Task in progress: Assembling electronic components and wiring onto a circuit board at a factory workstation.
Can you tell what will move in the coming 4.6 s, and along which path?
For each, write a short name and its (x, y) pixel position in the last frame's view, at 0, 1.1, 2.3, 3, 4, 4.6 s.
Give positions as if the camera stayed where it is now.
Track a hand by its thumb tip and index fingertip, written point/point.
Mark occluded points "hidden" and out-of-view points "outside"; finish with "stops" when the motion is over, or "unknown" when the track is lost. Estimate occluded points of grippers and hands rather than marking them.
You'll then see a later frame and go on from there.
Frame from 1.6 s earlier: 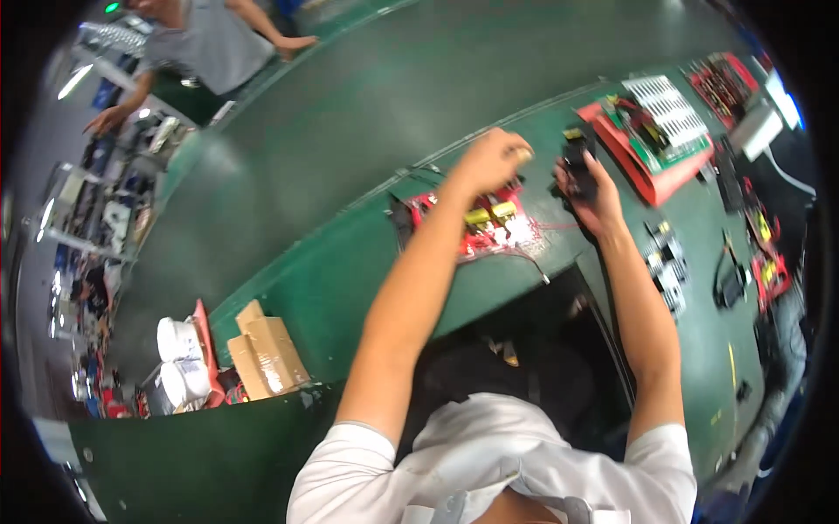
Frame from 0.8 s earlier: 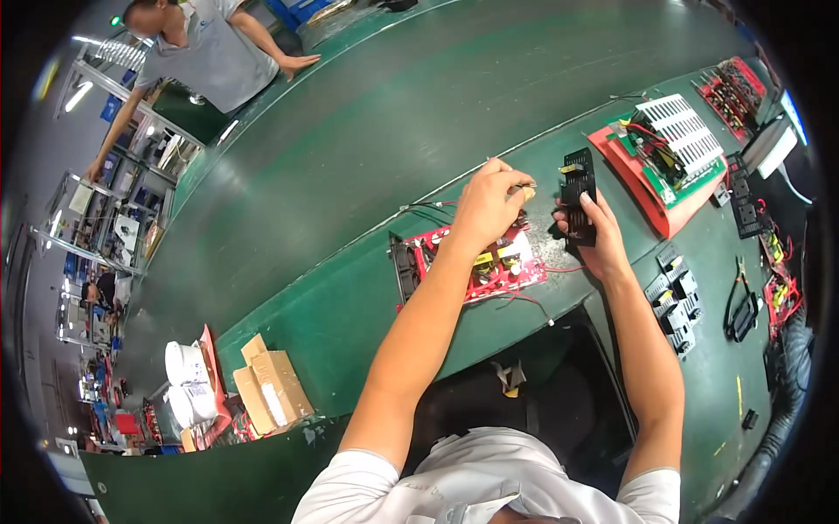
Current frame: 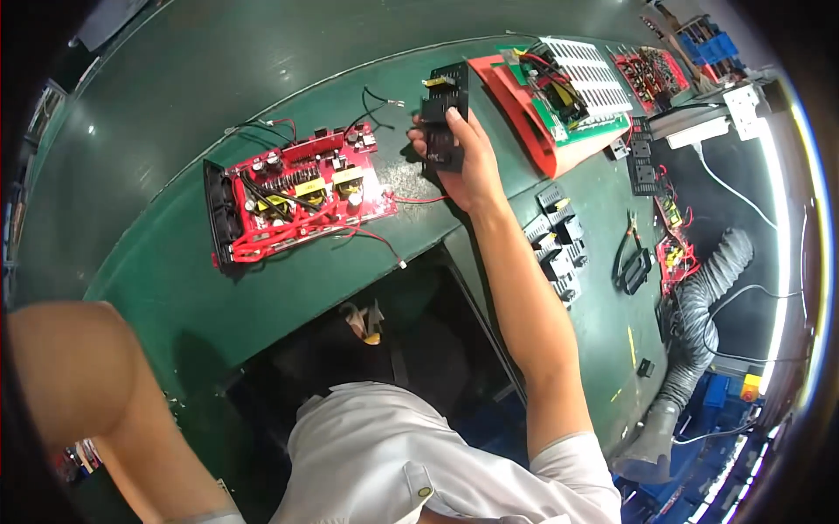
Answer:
black plastic socket panel: (447, 117) (442, 130) (444, 126) (427, 118) (419, 117) (415, 117)
left hand: (238, 22)/outside outside (380, 112)/(387, 99) (388, 116)/(397, 104) (373, 100)/(374, 75) (357, 75)/(367, 76)
right hand: (455, 111)/(437, 105) (450, 123)/(435, 111) (445, 122)/(432, 112) (425, 123)/(418, 101) (409, 127)/(417, 99) (409, 131)/(417, 98)

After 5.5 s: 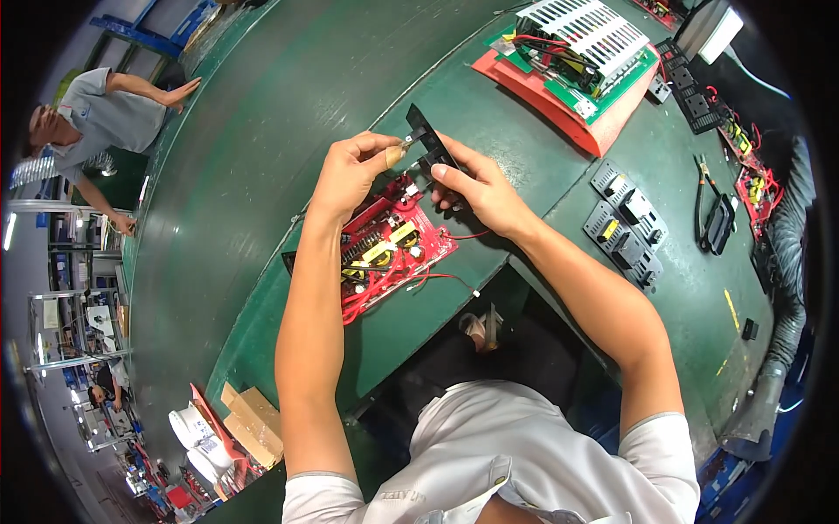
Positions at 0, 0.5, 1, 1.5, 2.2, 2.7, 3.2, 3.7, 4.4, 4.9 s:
black plastic socket panel: (434, 152) (431, 160) (443, 146) (446, 143) (458, 158) (462, 156) (447, 165) (429, 162) stops
left hand: (399, 151)/(403, 144) (388, 151)/(387, 135) (293, 205)/(292, 195) (300, 160)/(296, 141) (313, 224)/(311, 202) (327, 177)/(313, 174) (377, 155)/(378, 144) (373, 172)/(374, 156) (406, 196)/(408, 183) (405, 193)/(403, 181)
right hand: (434, 169)/(424, 136) (433, 169)/(425, 140) (444, 146)/(433, 138) (444, 146)/(433, 141) (458, 153)/(462, 125) (461, 166)/(467, 121) (453, 176)/(436, 135) (428, 159)/(415, 142) (428, 163)/(413, 144) (422, 170)/(421, 137)

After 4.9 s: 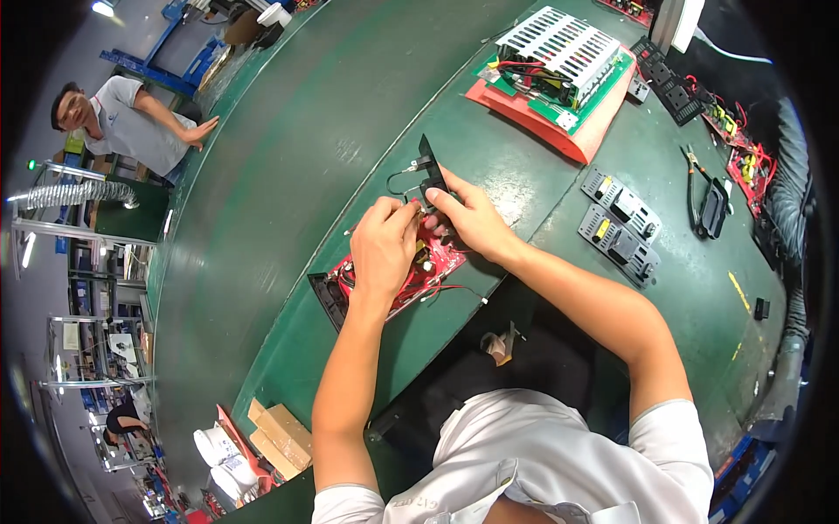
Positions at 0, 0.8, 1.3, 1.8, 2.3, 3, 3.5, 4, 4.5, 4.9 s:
left hand: (415, 215)/(413, 204) (410, 219)/(411, 208) (417, 215)/(415, 208) (408, 224)/(409, 211) (389, 238)/(387, 221) (391, 201)/(393, 191) (392, 187)/(393, 174) (391, 183)/(392, 171) (389, 188)/(390, 175) (386, 184)/(386, 175)
right hand: (429, 193)/(427, 165) (423, 199)/(426, 166) (430, 192)/(420, 181) (425, 195)/(420, 172) (439, 188)/(429, 179) (428, 199)/(426, 157) (427, 205)/(420, 154) stops

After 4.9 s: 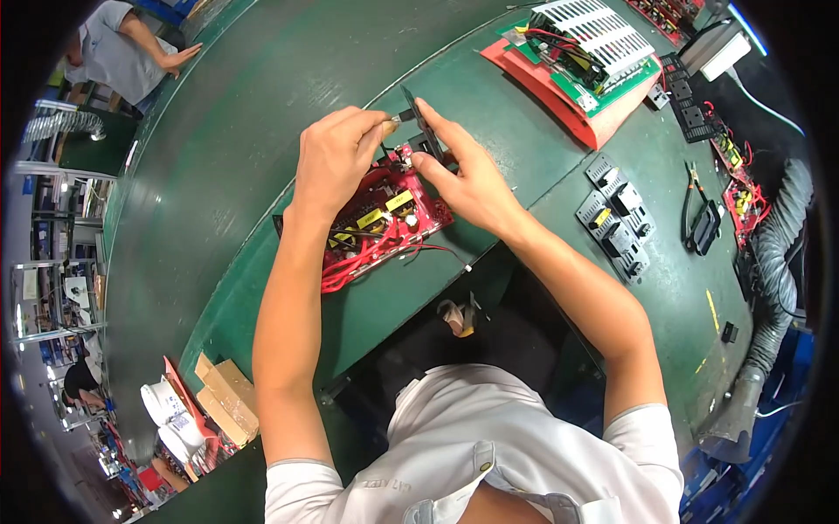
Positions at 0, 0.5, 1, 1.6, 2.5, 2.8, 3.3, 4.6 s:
black plastic socket panel: (427, 134) (427, 127) (429, 118) (433, 127) (432, 133) (415, 117) stops
left hand: (381, 124)/(383, 115) (380, 122)/(380, 107) (368, 157)/(370, 148) (374, 157)/(384, 141) (379, 171)/(382, 153) (349, 180)/(348, 151) (405, 259)/(410, 241) (390, 301)/(402, 282)
right hand: (416, 156)/(421, 99) (419, 143)/(421, 100) (419, 128)/(428, 96) (428, 128)/(426, 106) (426, 145)/(427, 110) (450, 146)/(455, 103) (458, 258)/(459, 247) (422, 229)/(422, 220)

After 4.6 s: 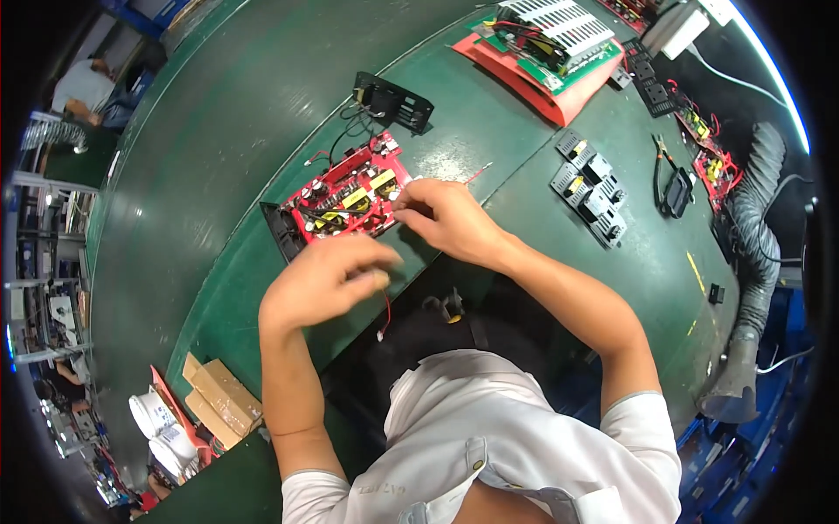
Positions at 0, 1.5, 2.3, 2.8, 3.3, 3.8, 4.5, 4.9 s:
left hand: (377, 276)/(387, 257) (452, 176)/(454, 168) (431, 158)/(432, 149) (407, 154)/(408, 142) (396, 160)/(398, 147) (400, 158)/(401, 146) (409, 160)/(396, 124) (418, 171)/(373, 108)
right hand: (404, 207)/(403, 199) (477, 161)/(472, 175) (451, 119)/(454, 104) (427, 139)/(419, 123) (422, 146)/(414, 123) (426, 147)/(419, 117) (428, 142)/(425, 115) (427, 155)/(419, 129)

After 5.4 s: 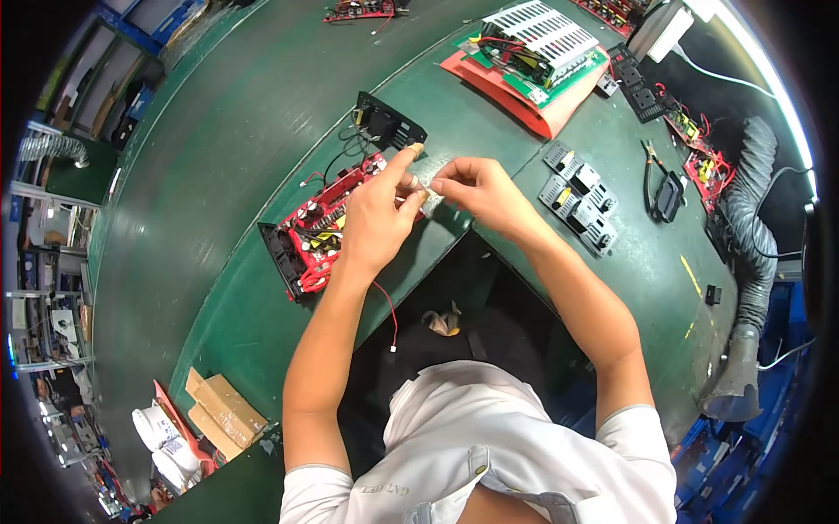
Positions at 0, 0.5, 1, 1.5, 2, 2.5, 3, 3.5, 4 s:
red circuit board with wires: (333, 225) (333, 225) (333, 225) (333, 225) (333, 225) (333, 225) (347, 225) (239, 192) (178, 256)
black plastic socket panel: (391, 124) (391, 124) (391, 124) (396, 130) (385, 127) (390, 134) (391, 128) (262, 118) (182, 182)
red circuit board with wires: (363, 10) (363, 10) (363, 10) (363, 10) (363, 10) (363, 10) (363, 10) (363, 10) (308, 8)
left hand: (423, 195)/(418, 148) (415, 196)/(417, 156) (388, 188)/(393, 172) (382, 173)/(380, 163) (383, 175)/(382, 162) (391, 171)/(390, 163) (302, 252)/(270, 213) (196, 217)/(186, 200) (284, 76)/(264, 66)
right hand: (434, 183)/(433, 190) (437, 186)/(436, 182) (399, 172)/(407, 187) (410, 163)/(407, 141) (408, 171)/(401, 139) (409, 176)/(404, 144) (423, 144)/(428, 123) (438, 150)/(440, 129) (429, 162)/(428, 137)

